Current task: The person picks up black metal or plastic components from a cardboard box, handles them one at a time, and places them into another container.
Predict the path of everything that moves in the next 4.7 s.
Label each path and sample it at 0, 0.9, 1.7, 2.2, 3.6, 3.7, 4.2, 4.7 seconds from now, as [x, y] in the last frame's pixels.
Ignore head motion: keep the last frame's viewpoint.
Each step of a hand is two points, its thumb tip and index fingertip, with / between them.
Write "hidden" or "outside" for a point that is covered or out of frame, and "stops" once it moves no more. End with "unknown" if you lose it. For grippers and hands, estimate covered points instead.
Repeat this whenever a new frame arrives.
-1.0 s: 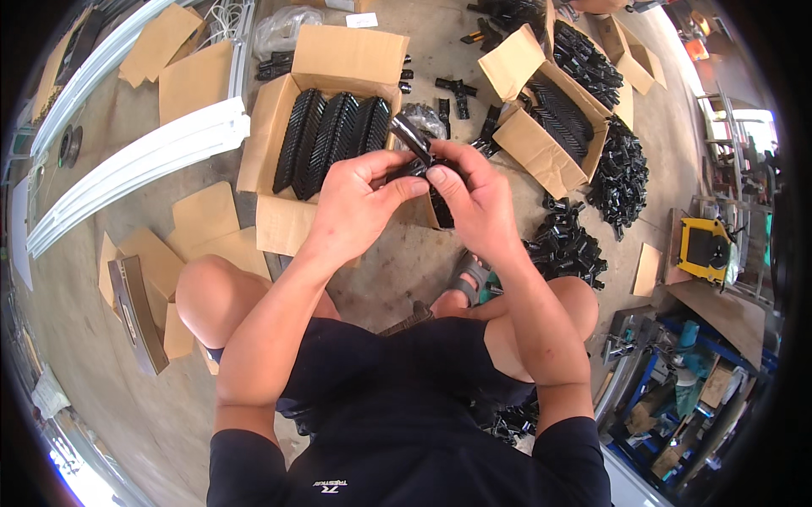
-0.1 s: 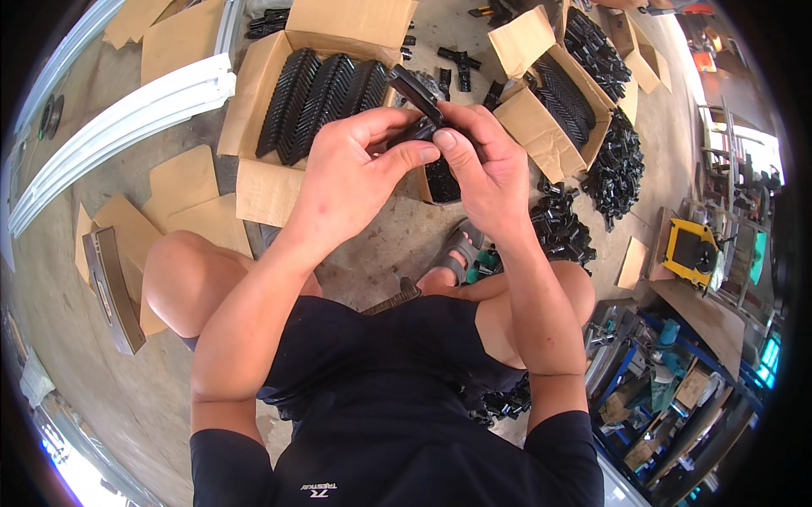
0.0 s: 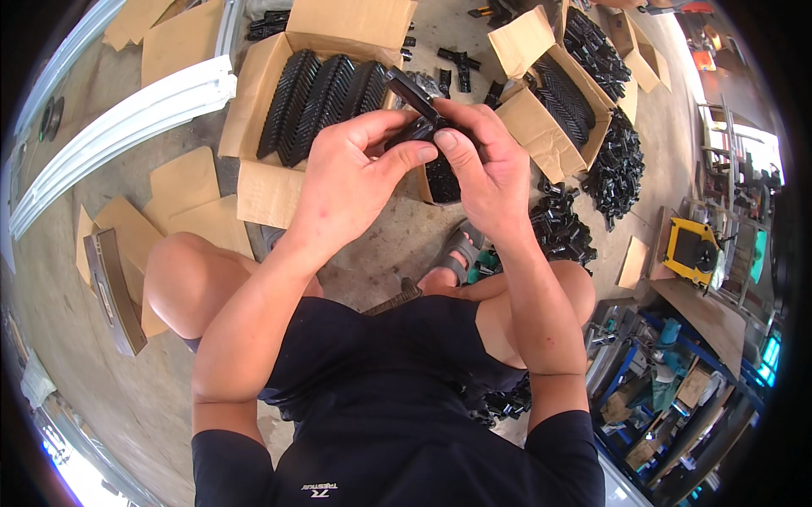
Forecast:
black T-shaped bracket: [426, 119] [413, 110] [435, 119] [417, 93] [408, 115] [399, 116] [415, 113] [402, 112]
left hand: [427, 152]/[421, 123] [405, 139]/[395, 100] [433, 145]/[407, 83] [410, 123]/[371, 54] [399, 141]/[396, 61] [394, 139]/[382, 61] [395, 157]/[396, 81] [394, 134]/[382, 94]
right hand: [440, 135]/[439, 110] [471, 115]/[468, 118] [451, 164]/[452, 164] [486, 121]/[486, 117] [434, 121]/[427, 109] [420, 121]/[411, 107] [423, 123]/[420, 107] [438, 132]/[429, 108]

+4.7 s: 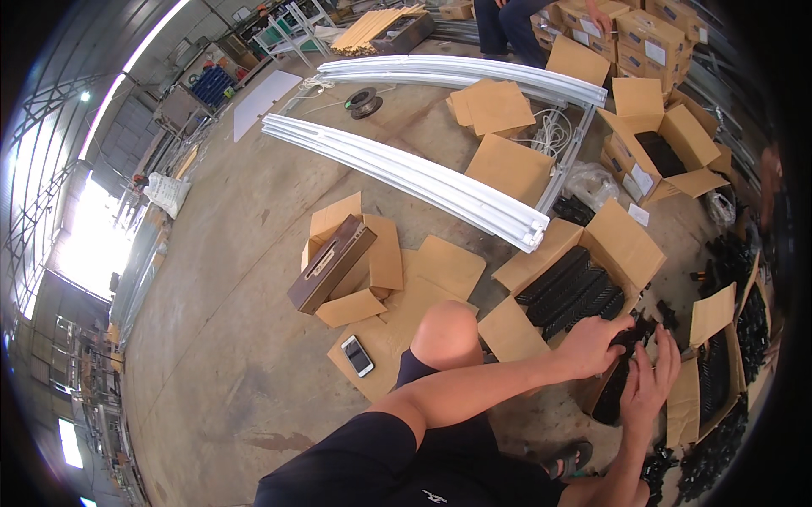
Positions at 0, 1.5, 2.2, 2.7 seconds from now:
black T-shaped bracket: [631, 340] [628, 279] [591, 222] [602, 245]
left hand: [618, 350]/[627, 323] [624, 293]/[623, 275] [575, 233]/[579, 218] [586, 256]/[587, 238]
right hand: [641, 361]/[645, 345] [609, 379]/[616, 366] [631, 353]/[631, 355] [623, 339]/[623, 340]

